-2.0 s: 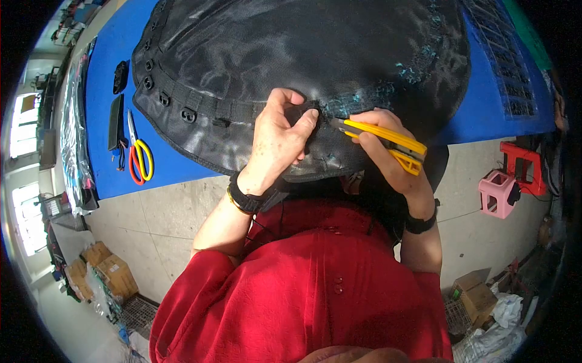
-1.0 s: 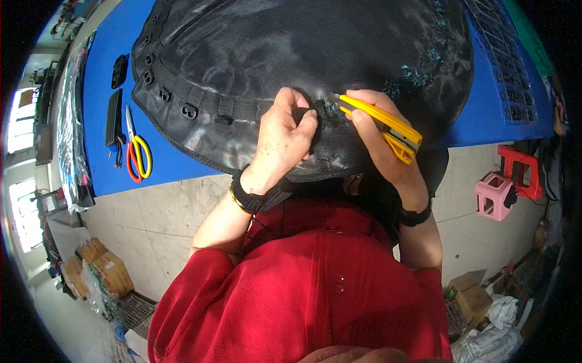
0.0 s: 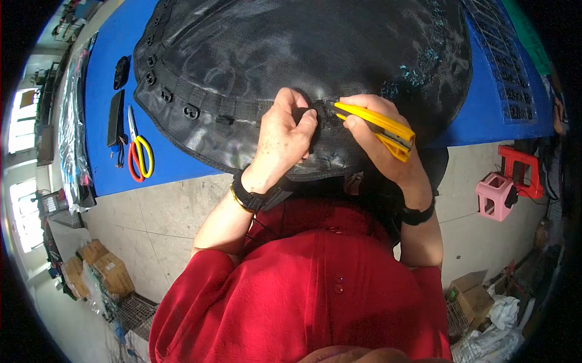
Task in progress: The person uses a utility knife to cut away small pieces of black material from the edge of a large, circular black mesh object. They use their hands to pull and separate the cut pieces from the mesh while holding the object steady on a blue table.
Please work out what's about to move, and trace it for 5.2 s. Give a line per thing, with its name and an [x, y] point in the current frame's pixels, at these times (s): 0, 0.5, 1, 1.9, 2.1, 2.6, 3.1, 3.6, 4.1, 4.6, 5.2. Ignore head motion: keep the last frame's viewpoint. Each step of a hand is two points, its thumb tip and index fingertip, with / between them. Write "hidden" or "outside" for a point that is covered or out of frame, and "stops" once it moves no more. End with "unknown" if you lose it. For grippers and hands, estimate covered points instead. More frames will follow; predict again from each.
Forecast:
yellow utility knife: [376, 123] [382, 132] [388, 141] [382, 136] [385, 139] [388, 126] [378, 130] [378, 118] [377, 115] [382, 123] [386, 129]
left hand: [314, 111]/[304, 109] [314, 111]/[303, 108] [322, 113]/[308, 112] [318, 116]/[309, 123] stops
right hand: [354, 126]/[350, 105] [361, 135]/[357, 117] [365, 145]/[365, 128] [353, 130]/[353, 114] [357, 128]/[358, 113] [359, 117]/[362, 100] [347, 122]/[350, 107] [348, 112]/[349, 101] [345, 115]/[347, 105] [352, 118]/[354, 109] [355, 126]/[354, 116]

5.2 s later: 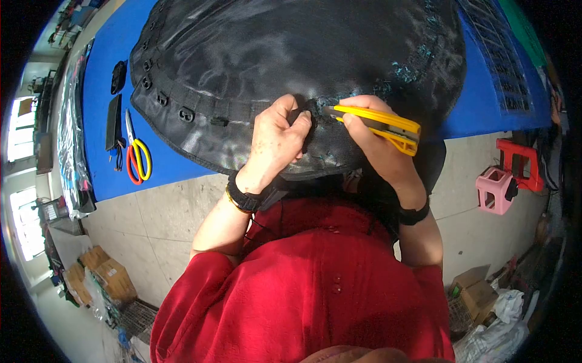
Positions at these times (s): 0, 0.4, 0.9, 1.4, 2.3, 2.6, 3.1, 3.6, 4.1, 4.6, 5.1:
yellow utility knife: [379, 122] [377, 122] [376, 124] [378, 122] [378, 127] [394, 134] [393, 139] [369, 169] [358, 174] [371, 169] [373, 159]
left hand: [311, 111]/[303, 121] [310, 112]/[302, 122] [310, 112]/[301, 120] [309, 112]/[301, 121] [310, 111]/[300, 120] [308, 113]/[299, 119] [309, 113]/[305, 99] [309, 112]/[307, 101] [308, 111]/[301, 105] stops
right hand: [348, 120]/[346, 110] [348, 122]/[346, 110] [348, 125]/[346, 114] [348, 121]/[346, 110] [350, 127]/[348, 118] [365, 131]/[363, 120] [363, 136]/[370, 111] [350, 159]/[361, 136] [343, 164]/[355, 144] [352, 158]/[358, 137] [350, 148]/[356, 129]

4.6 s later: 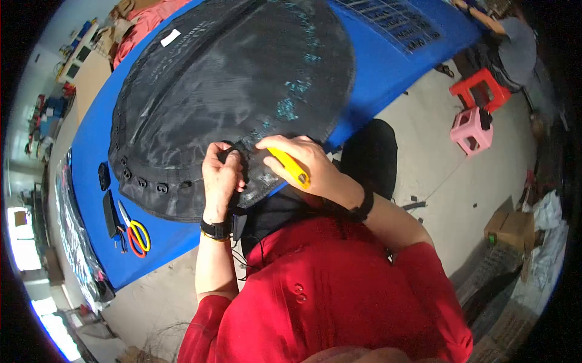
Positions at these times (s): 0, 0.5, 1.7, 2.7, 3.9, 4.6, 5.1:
yellow utility knife: [287, 165] [283, 157] [277, 140] [281, 137] [285, 145] [260, 147] [267, 153]
right hand: [269, 164]/[265, 148] [265, 159]/[261, 143] [262, 148]/[264, 122] [284, 147]/[282, 122] [291, 156]/[287, 137] [272, 158]/[260, 137] [279, 162]/[265, 143]

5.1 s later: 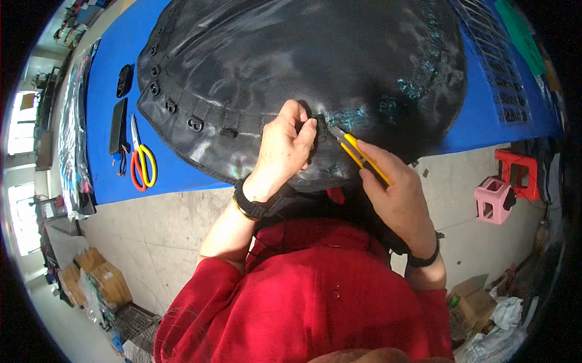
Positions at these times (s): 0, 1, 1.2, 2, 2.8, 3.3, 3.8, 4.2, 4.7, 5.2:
yellow utility knife: [358, 154] [357, 150] [356, 150] [352, 139] [353, 137] [348, 136] [357, 144] [360, 152] [364, 152] [356, 139]
right hand: [366, 172]/[364, 142] [366, 169]/[364, 143] [365, 170]/[362, 142] [361, 160]/[359, 129] [361, 151]/[356, 121] [358, 152]/[352, 126] [363, 163]/[361, 136] [366, 169]/[364, 144] [369, 164]/[363, 141] [362, 152]/[358, 123]

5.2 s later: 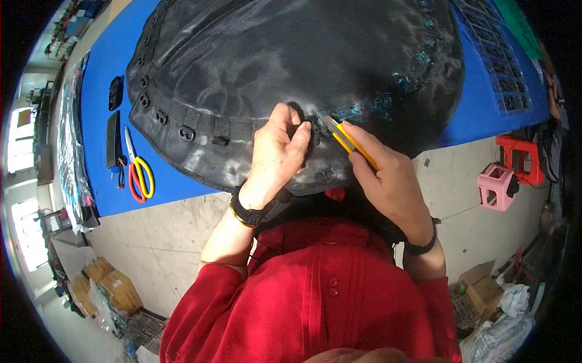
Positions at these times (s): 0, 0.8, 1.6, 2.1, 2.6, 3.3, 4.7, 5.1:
yellow utility knife: [349, 142] [346, 147] [350, 150] [347, 148] [352, 154] [343, 139] [351, 159] [352, 154]
right hand: [357, 154]/[350, 125] [356, 160]/[348, 133] [358, 162]/[351, 134] [356, 161]/[348, 133] [359, 165]/[352, 138] [349, 151]/[343, 121] [359, 170]/[354, 144] [360, 172]/[356, 143]

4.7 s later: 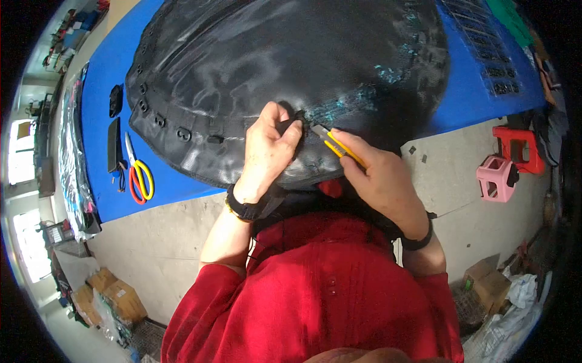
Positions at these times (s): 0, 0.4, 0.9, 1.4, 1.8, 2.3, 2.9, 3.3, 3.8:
yellow utility knife: [337, 147] [338, 143] [333, 134] [337, 142] [341, 150] [341, 148] [335, 140] [338, 147] [334, 139]

